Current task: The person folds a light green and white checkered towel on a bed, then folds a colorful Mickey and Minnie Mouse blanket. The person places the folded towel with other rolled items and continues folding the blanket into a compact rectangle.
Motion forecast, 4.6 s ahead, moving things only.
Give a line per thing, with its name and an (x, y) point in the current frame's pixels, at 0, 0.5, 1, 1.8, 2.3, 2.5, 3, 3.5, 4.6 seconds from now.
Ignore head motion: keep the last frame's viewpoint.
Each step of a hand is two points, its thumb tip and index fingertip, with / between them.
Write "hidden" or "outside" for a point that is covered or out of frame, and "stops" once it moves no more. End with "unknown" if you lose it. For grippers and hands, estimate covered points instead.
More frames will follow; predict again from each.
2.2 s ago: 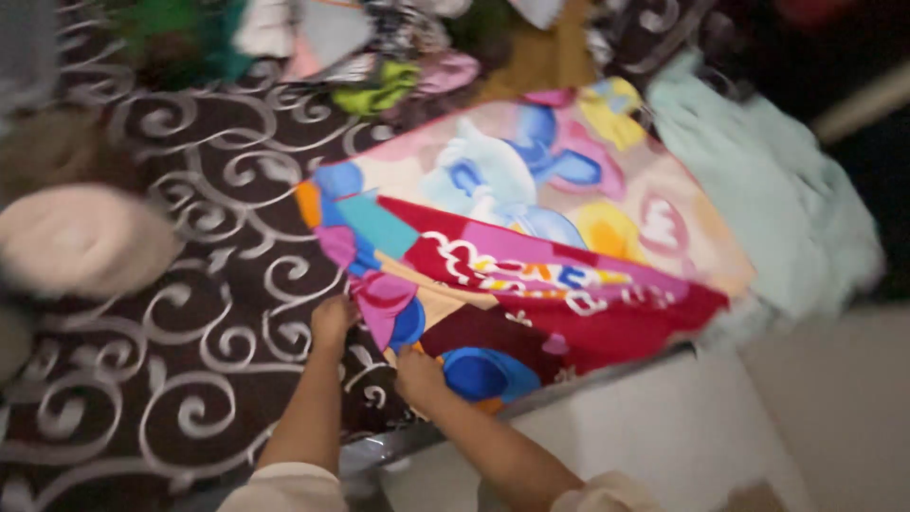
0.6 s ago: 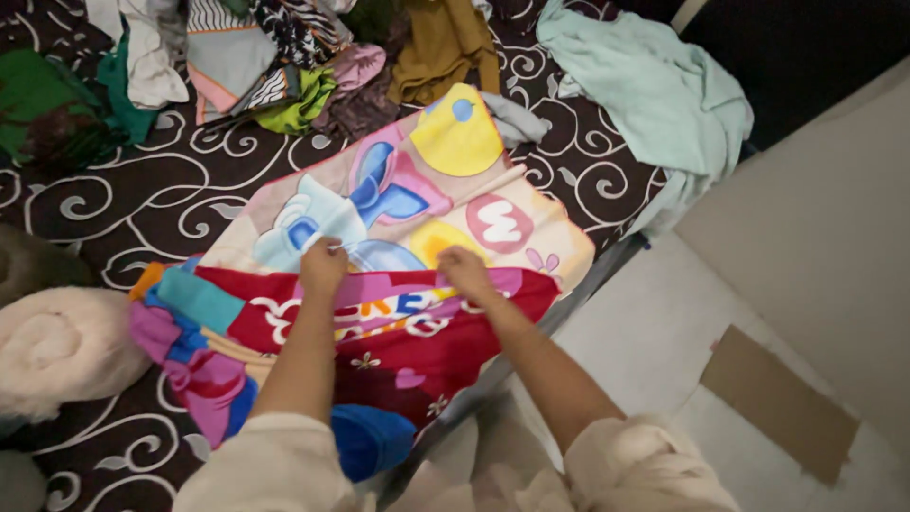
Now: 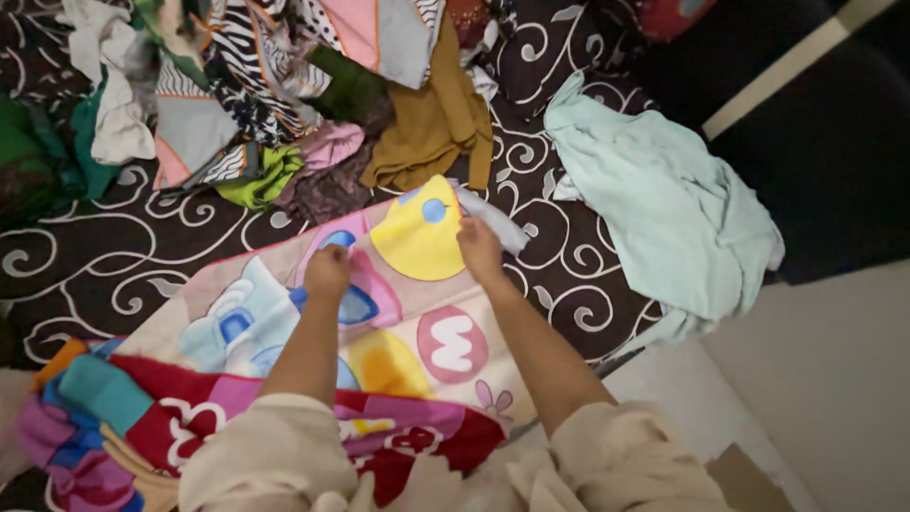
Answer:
colorful Mickey and Minnie blanket: (327, 363) (366, 338) (380, 319) (340, 321) (373, 297) (372, 315) (374, 340) (391, 369) (387, 375)
left hand: (348, 257)/(343, 254) (364, 242)/(349, 243) (369, 219)/(346, 194) (444, 258)/(427, 267) (460, 242)/(456, 239) (466, 336)/(464, 329) (383, 371)/(381, 351) (478, 320)/(477, 311) (505, 340)/(498, 331)
right hand: (461, 236)/(464, 227) (437, 205)/(450, 212) (456, 195)/(462, 186) (501, 384)/(514, 380) (535, 362)/(551, 349) (500, 408)/(510, 399) (507, 401)/(521, 392) (542, 410)/(536, 405) (513, 395)/(509, 394)

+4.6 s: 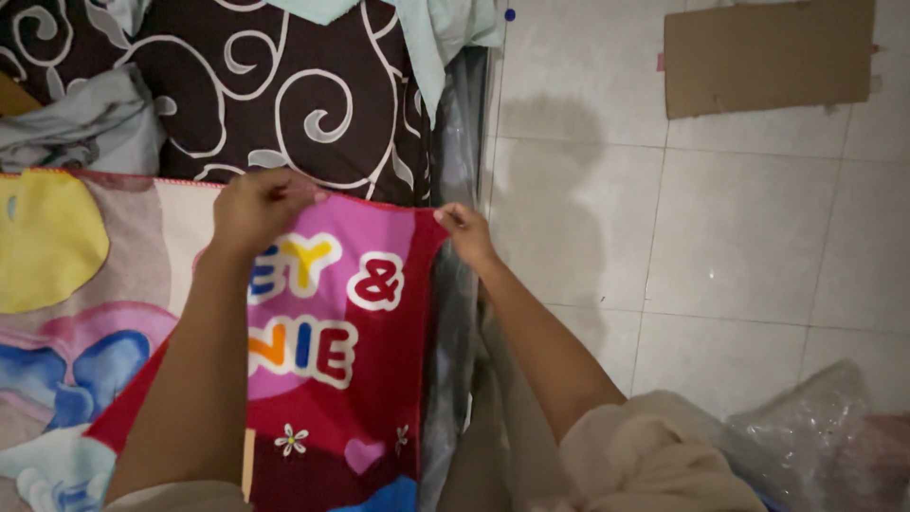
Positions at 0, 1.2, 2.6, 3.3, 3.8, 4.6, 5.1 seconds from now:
colorful Mickey and Minnie blanket: (263, 341) (226, 332) (175, 343) (170, 301) (173, 374) (232, 342) (227, 360)
left hand: (324, 197)/(314, 192) (253, 247)/(242, 244) (124, 149)/(108, 160) outside outside/(0, 360) (77, 469)/(89, 478) (98, 439)/(118, 443)
right hand: (438, 214)/(436, 215) (323, 184)/(329, 177) (241, 194)/(235, 165) (157, 162)/(164, 151) (169, 151)/(162, 135) (95, 496)/(59, 486) (75, 464)/(87, 439)

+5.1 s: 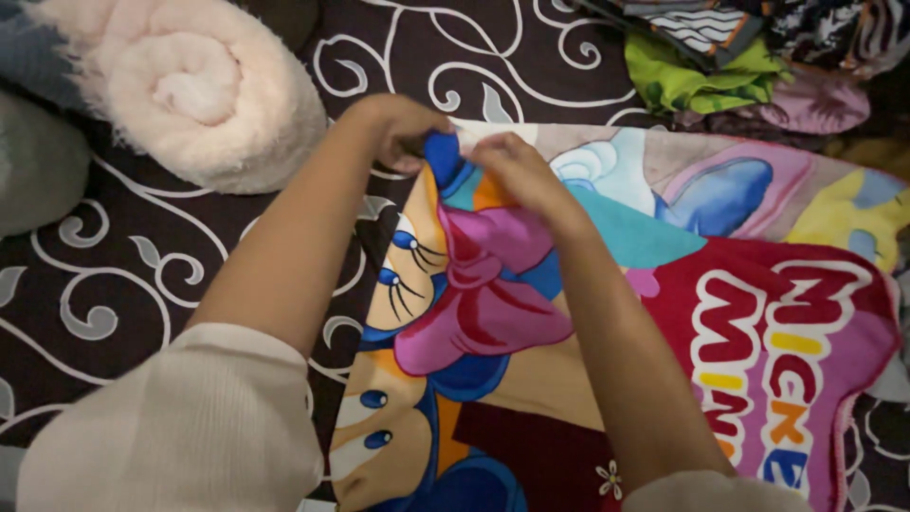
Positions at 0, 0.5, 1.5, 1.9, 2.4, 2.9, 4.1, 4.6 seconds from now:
colorful Mickey and Minnie blanket: (583, 327) (575, 316) (613, 304) (603, 317) (590, 321) (610, 315) (622, 300) (631, 285)
left hand: (448, 123)/(438, 141) (452, 121)/(450, 98) unknown
right hand: (475, 151)/(478, 143) (476, 162)/(474, 131) (623, 173)/(641, 170) (692, 207)/(694, 194) (795, 264)/(816, 246) (826, 262)/(817, 245) (786, 294)/(785, 281) (799, 242)/(786, 239)

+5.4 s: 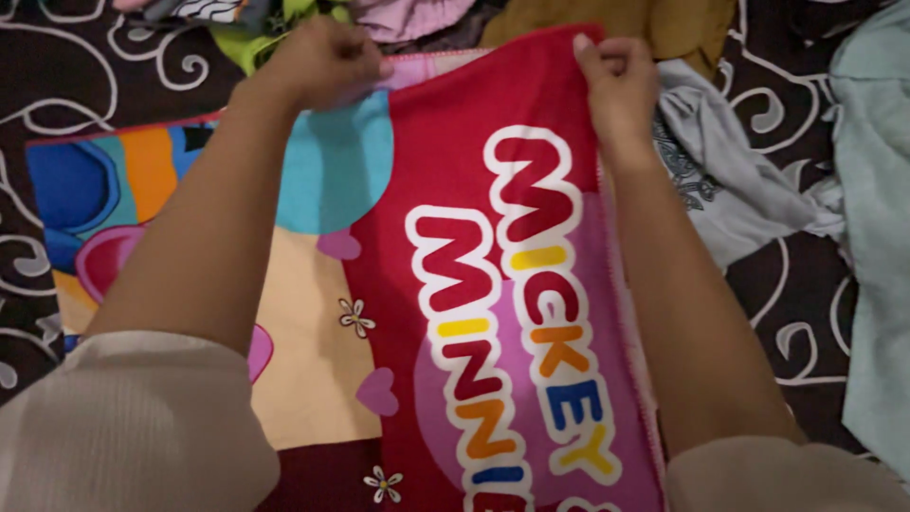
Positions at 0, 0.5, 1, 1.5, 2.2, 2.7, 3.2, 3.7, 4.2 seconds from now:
colorful Mickey and Minnie blanket: (355, 284) (380, 284) (393, 270) (342, 285) (337, 297) (337, 300) (342, 344) (330, 346) (327, 364)
left hand: (385, 76)/(369, 77) (496, 68)/(483, 50) (493, 16)/(488, 17) (340, 81)/(331, 74) (356, 116)/(352, 113) (353, 92)/(343, 83) (354, 273)/(340, 229) (429, 356)/(429, 308) (352, 420)/(333, 380)
right hand: (583, 50)/(591, 62) (598, 185)/(618, 193) (614, 230)/(615, 223) (469, 122)/(465, 75) (441, 130)/(461, 110) (459, 92)/(468, 59) (499, 263)/(509, 216) (579, 378)/(609, 339) (634, 435)/(677, 411)

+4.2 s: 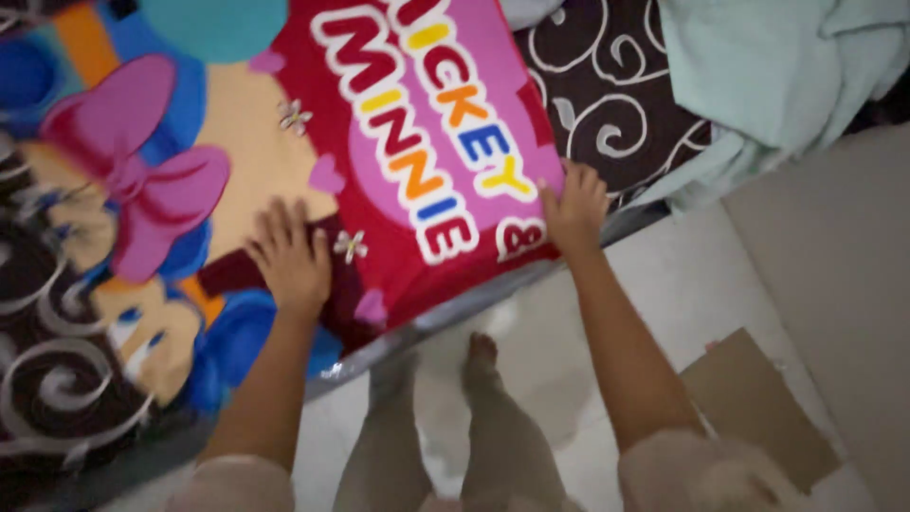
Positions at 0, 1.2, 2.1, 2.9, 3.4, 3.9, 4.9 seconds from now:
colorful Mickey and Minnie blanket: (284, 171) (325, 198) (343, 152) (336, 157) (314, 143) (327, 155) (354, 144)
left hand: (318, 236)/(294, 206) (209, 335)/(208, 332) (130, 170)/(106, 168) (98, 119)/(104, 142) (160, 202)/(168, 212) (208, 251)/(209, 260) (258, 131)/(221, 98)
right hand: (542, 189)/(567, 162) (216, 349)/(236, 333) (173, 268)/(190, 247) (126, 255)/(144, 193) (162, 307)/(194, 294) (215, 347)/(232, 342) (394, 283)/(390, 279)

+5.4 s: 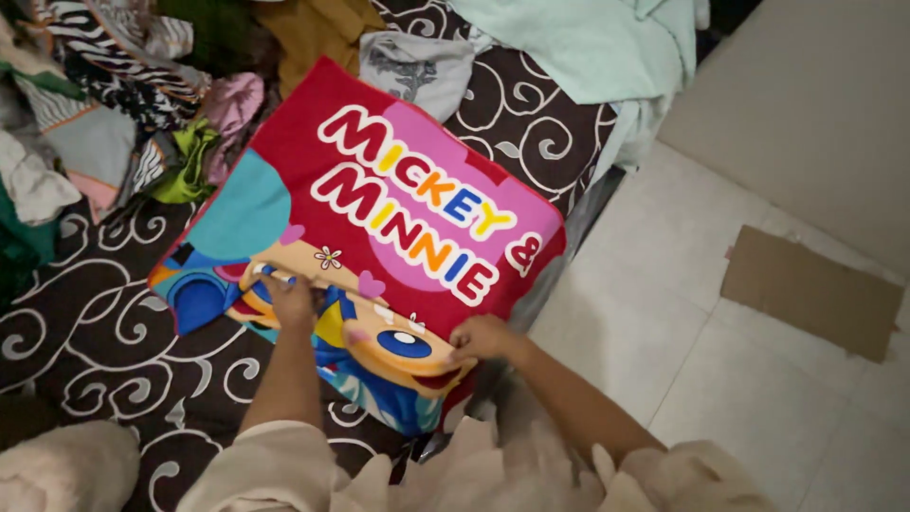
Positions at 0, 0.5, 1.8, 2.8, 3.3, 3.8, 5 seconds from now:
colorful Mickey and Minnie blanket: (363, 249) (375, 225) (399, 201) (365, 211) (360, 204) (375, 194) (392, 184)
left hand: (305, 274)/(263, 270) (341, 215)/(305, 204) (406, 122)/(365, 104) (274, 136)/(281, 153) (272, 133)/(244, 122) (345, 97)/(329, 113) (289, 63)/(281, 68)
right hand: (455, 355)/(459, 345) (500, 289)/(503, 288) (543, 226)/(548, 226) (324, 133)/(325, 114) (347, 93)/(356, 97) (428, 124)/(443, 128) (453, 192)/(440, 167)

